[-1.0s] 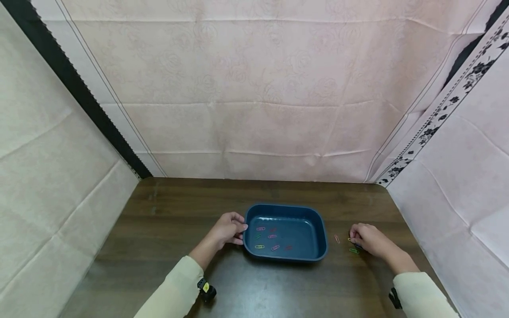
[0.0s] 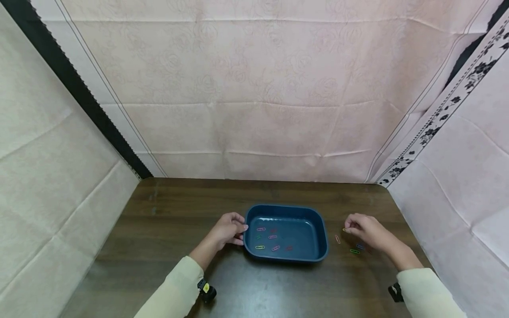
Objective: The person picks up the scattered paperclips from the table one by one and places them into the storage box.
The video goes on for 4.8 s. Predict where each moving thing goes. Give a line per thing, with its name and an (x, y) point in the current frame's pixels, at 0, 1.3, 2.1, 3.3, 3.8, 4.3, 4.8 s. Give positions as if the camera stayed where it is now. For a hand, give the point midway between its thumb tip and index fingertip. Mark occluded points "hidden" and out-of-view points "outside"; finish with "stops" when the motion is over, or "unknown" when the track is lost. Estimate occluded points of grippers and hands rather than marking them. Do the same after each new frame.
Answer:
yellow paperclip: (344, 230) (322, 222) (302, 227) (284, 236) stops
right hand: (345, 230) (322, 222) (301, 227) (284, 236) stops

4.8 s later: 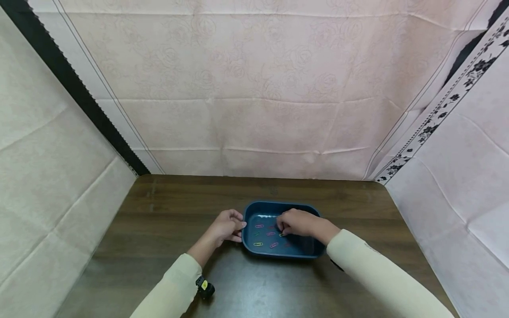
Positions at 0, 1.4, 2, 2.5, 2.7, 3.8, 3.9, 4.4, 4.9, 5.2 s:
right hand: (280, 233) (306, 216) (327, 216) (340, 222) (342, 227) (334, 236) stops

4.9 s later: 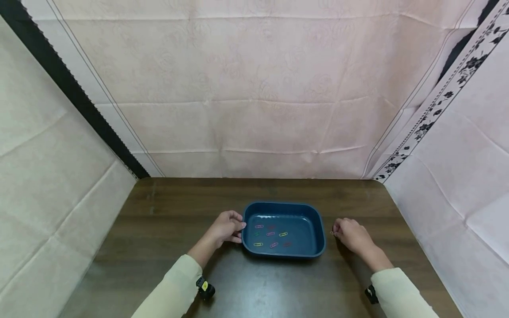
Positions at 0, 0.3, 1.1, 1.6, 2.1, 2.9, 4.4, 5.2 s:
pink paperclip: (332, 232) (332, 232) (333, 229) (330, 220) (320, 215) (300, 217) (280, 226) hidden
right hand: (333, 234) (331, 233) (333, 228) (330, 220) (320, 217) (298, 218) (280, 226) (280, 228)

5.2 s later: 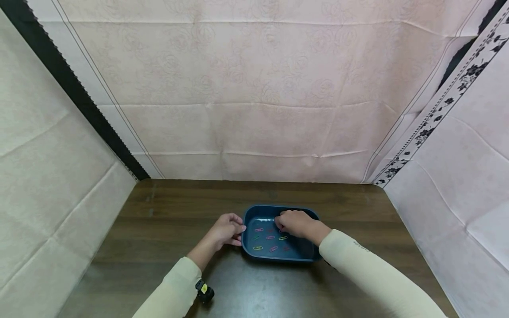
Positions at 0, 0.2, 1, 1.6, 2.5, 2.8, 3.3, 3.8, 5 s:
right hand: (280, 231) (280, 231) (283, 224) (297, 224) (329, 222) (338, 225) (351, 234) (358, 242) (365, 249)

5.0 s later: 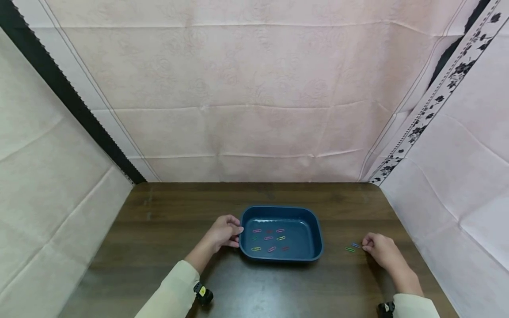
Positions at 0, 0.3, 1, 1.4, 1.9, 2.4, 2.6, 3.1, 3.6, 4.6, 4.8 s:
red paperclip: (363, 246) (363, 247) (363, 246) (360, 239) (349, 229) (333, 219) (328, 217) (319, 217) (307, 222) (294, 236) (293, 239)
right hand: (363, 247) (363, 247) (363, 247) (360, 240) (348, 230) (332, 219) (327, 216) (318, 216) (306, 220) (292, 236) (291, 238)

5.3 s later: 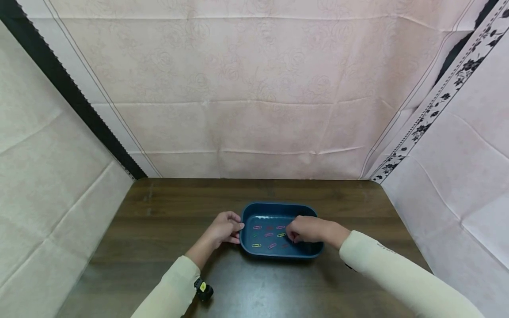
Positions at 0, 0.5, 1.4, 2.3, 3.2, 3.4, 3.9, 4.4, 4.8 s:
right hand: (291, 242) (291, 245) (292, 238) (307, 226) (335, 222) (340, 224) (351, 235) (355, 244) (355, 245)

